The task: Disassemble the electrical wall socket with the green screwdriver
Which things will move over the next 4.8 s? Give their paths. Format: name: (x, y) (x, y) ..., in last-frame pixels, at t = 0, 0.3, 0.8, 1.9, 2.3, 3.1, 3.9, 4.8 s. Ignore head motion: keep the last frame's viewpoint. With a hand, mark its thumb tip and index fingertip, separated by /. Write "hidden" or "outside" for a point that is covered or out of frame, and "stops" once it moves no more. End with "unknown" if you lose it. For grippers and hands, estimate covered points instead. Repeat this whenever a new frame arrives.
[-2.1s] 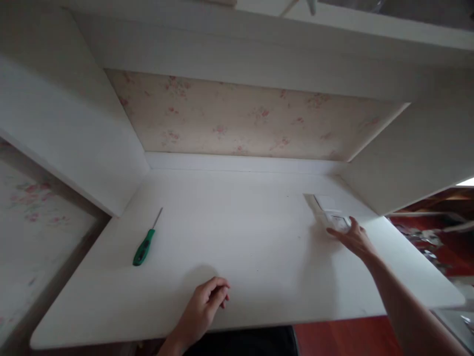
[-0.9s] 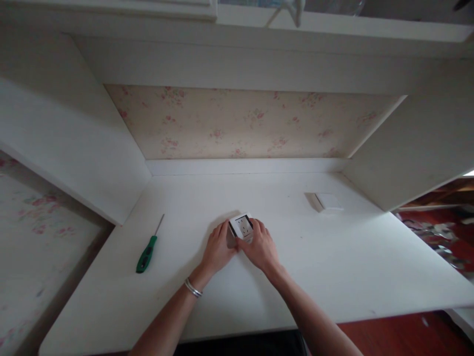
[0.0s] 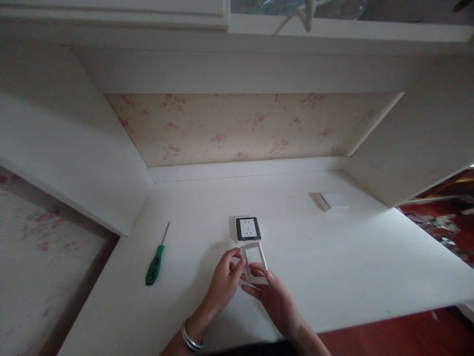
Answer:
green screwdriver: (157, 259) (157, 259) (157, 259) (161, 253) (207, 257) (306, 240) (278, 210) (263, 214)
white socket cover frame: (254, 263) (241, 262) (201, 216) (191, 205) stops
left hand: (243, 260)/(244, 253) (229, 256)/(231, 250) (198, 226)/(197, 224) (166, 259)/(156, 252) (205, 264)/(203, 256) (256, 255)/(253, 247) (253, 243)/(243, 217) (252, 241)/(244, 218)
right hand: (268, 273)/(252, 267) (257, 276)/(247, 273) (259, 274)/(255, 279) (256, 291)/(258, 302) (253, 299)/(246, 275) (313, 235)/(312, 232) (287, 188)/(280, 202) (257, 198)/(258, 213)

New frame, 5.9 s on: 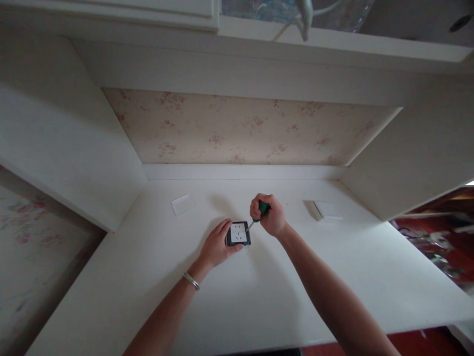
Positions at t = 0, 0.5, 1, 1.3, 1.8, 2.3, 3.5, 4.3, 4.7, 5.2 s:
green screwdriver: (259, 214) (252, 208) (250, 208) (251, 213) (253, 212) (255, 214) (253, 215) (250, 216) (252, 216) (253, 218)
right hand: (262, 198)/(259, 207) (246, 196)/(250, 201) (248, 208)/(248, 205) (246, 214)/(254, 210) (254, 212)/(257, 207) (248, 205)/(257, 200) (249, 209)/(247, 202) (246, 211)/(244, 203) (248, 212)/(245, 202) (251, 216)/(241, 206)

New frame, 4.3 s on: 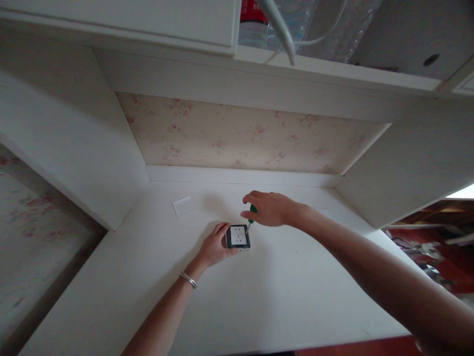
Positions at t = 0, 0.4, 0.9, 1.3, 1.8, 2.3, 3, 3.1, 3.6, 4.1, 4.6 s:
green screwdriver: (252, 217) (254, 218) (255, 219) (254, 217) (252, 216) (253, 213) (238, 217) (237, 219) (231, 223) stops
right hand: (248, 212)/(246, 205) (250, 213)/(247, 204) (252, 216)/(244, 207) (252, 216)/(246, 208) (248, 215)/(250, 211) (259, 211)/(254, 212) (240, 216)/(239, 216) (240, 217)/(238, 216) (227, 214)/(230, 216) (237, 224)/(231, 224) (231, 216)/(229, 216)

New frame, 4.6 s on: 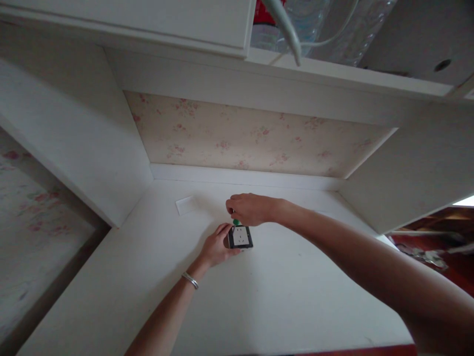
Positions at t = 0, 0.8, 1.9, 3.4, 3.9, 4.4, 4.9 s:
right hand: (235, 217)/(232, 216) (235, 222)/(228, 220) (229, 219)/(229, 215) (232, 225)/(227, 220) (226, 218)/(230, 216) stops

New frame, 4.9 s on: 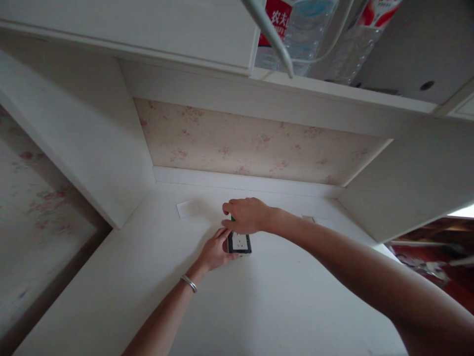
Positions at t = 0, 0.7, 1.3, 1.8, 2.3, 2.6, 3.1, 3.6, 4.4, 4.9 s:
green screwdriver: (233, 221) (231, 220) (233, 219) (235, 225) (236, 219) (235, 222) (232, 217) (233, 218) (236, 221) (252, 214)
right hand: (228, 222)/(227, 215) (225, 221)/(227, 217) (227, 220)/(224, 210) (232, 215)/(227, 210) (231, 221)/(227, 210) (232, 224)/(225, 213) (227, 219)/(227, 211) (232, 222)/(228, 216) (234, 224)/(226, 211) (252, 209)/(251, 208)

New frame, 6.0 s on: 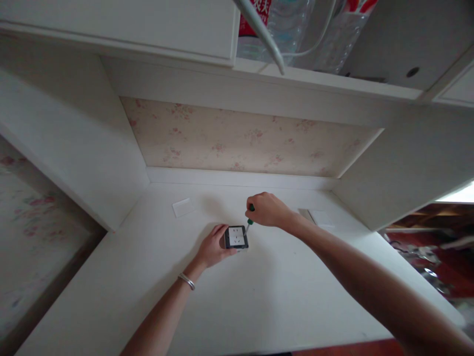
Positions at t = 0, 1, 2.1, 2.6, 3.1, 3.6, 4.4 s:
green screwdriver: (250, 218) (248, 219) (247, 217) (260, 213) (278, 240) (258, 255) (261, 267)
black and white wall socket: (236, 236) (236, 236) (236, 236) (237, 237) (236, 234) (239, 237) (245, 248)
left hand: (235, 251)/(231, 226) (235, 251)/(230, 226) (235, 251)/(231, 226) (236, 253)/(231, 230) (235, 249)/(230, 224) (236, 254)/(230, 226) (243, 267)/(233, 231)
right hand: (252, 210)/(251, 211) (244, 211)/(244, 208) (248, 218)/(242, 212) (265, 209)/(261, 209) (283, 243)/(283, 240) (260, 263)/(258, 255) (260, 248)/(254, 240)

